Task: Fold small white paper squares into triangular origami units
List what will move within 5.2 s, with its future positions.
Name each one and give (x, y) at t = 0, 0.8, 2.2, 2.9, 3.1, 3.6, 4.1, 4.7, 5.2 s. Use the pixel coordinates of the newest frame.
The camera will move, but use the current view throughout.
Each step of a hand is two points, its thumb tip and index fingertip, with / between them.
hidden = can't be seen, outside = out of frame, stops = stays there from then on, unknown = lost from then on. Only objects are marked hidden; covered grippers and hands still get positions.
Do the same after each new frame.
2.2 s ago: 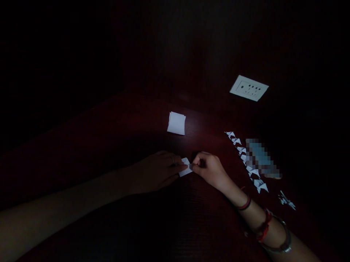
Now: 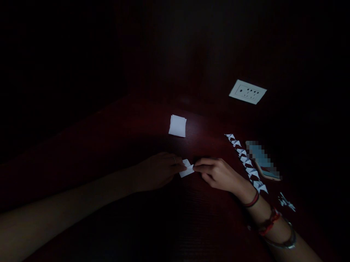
left hand: (174, 173)/(187, 169) (176, 178)/(188, 170) (172, 177)/(186, 173) (168, 178)/(187, 173) (168, 179)/(187, 173) (168, 179)/(187, 173) (169, 178)/(187, 173) (172, 179)/(188, 175) (176, 188)/(188, 175)
right hand: (203, 172)/(192, 173) (194, 171)/(193, 172) (194, 176)/(189, 178) (193, 177)/(187, 174) (194, 174)/(187, 174) (194, 176)/(191, 178) (194, 178)/(188, 180) (195, 178)/(187, 180) (195, 176)/(186, 174)

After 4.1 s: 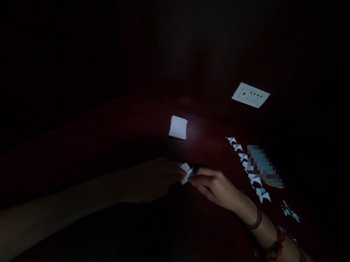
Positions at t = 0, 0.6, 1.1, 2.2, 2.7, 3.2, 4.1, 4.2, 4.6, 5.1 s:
left hand: (168, 184)/(188, 180) (171, 185)/(188, 181) (176, 196)/(189, 181) (175, 187)/(186, 180) (174, 182)/(187, 174) (173, 182)/(186, 174) (171, 182)/(184, 174) (171, 184)/(184, 176) (171, 182)/(185, 175) (171, 181)/(184, 181)
right hand: (195, 185)/(189, 186) (196, 185)/(187, 186) (196, 182)/(187, 179) (197, 185)/(192, 184) (197, 185)/(191, 183) (198, 179)/(188, 175) (197, 184)/(188, 182) stops

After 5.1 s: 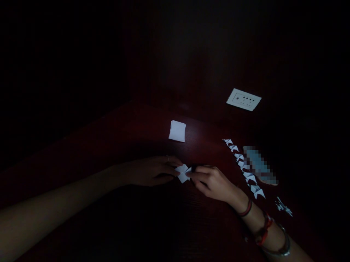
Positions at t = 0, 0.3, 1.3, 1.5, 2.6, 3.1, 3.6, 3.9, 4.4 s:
folded white origami paper: (183, 173) (183, 174) (182, 173) (183, 173) (185, 165) (177, 176) (178, 176) (179, 177) (182, 175)
left hand: (171, 179)/(183, 178) (174, 172)/(186, 167) (169, 177)/(181, 169) (174, 177)/(182, 172) (177, 166)/(182, 164) (176, 163)/(182, 157) (167, 181)/(178, 180) stops
right hand: (195, 180)/(187, 178) (196, 179)/(187, 177) (195, 182)/(186, 174) (194, 181)/(186, 175) (193, 177)/(188, 166) (193, 169)/(188, 161) (190, 186)/(181, 180) (190, 185)/(180, 181) (195, 185)/(184, 183)

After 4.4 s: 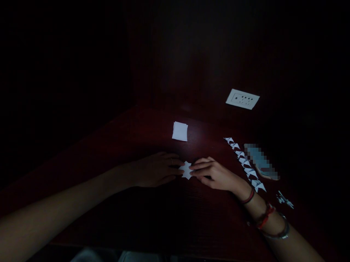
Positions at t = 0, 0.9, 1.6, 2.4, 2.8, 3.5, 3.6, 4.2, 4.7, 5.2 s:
left hand: (174, 178)/(185, 174) (182, 178)/(184, 176) (184, 176)/(186, 174) (183, 175)/(187, 174) (182, 175)/(187, 176) (181, 178)/(188, 175) (180, 178)/(187, 175) (176, 178)/(189, 177) (172, 177)/(187, 177) (171, 176)/(188, 177)
right hand: (199, 179)/(189, 178) (191, 176)/(191, 176) (191, 177)/(190, 177) (191, 175)/(189, 177) (191, 174)/(188, 175) (190, 171)/(189, 175) (190, 171)/(190, 175) (189, 172)/(190, 171) (199, 177)/(188, 178) (197, 177)/(187, 177)

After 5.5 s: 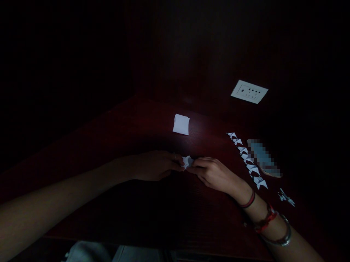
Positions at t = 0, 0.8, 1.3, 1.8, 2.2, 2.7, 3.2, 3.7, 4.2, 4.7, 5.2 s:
left hand: (170, 171)/(187, 172) (172, 171)/(187, 171) (175, 172)/(188, 170) (179, 172)/(189, 165) (184, 179)/(193, 169) (181, 179)/(192, 167) (180, 175)/(191, 168) (183, 176)/(194, 167) (184, 176)/(194, 167) (183, 175)/(194, 168) (186, 174)/(195, 167)
right hand: (195, 173)/(186, 172) (200, 171)/(187, 171) (202, 169)/(192, 170) (200, 169)/(192, 164) (196, 164)/(195, 165) (196, 165)/(193, 166) (197, 165)/(195, 167) (195, 162)/(193, 164) (199, 163)/(196, 165) stops

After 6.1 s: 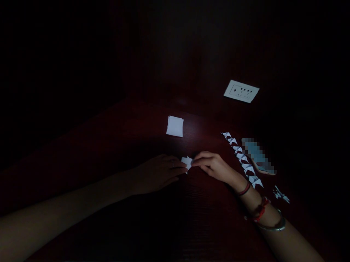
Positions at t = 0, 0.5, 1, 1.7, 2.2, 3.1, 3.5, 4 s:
right hand: (200, 165)/(190, 167) (202, 169)/(188, 170) (197, 165)/(190, 164) (192, 168)/(190, 165) (193, 166)/(189, 163) (192, 166)/(188, 160) (196, 165)/(188, 161) (190, 162)/(186, 157)

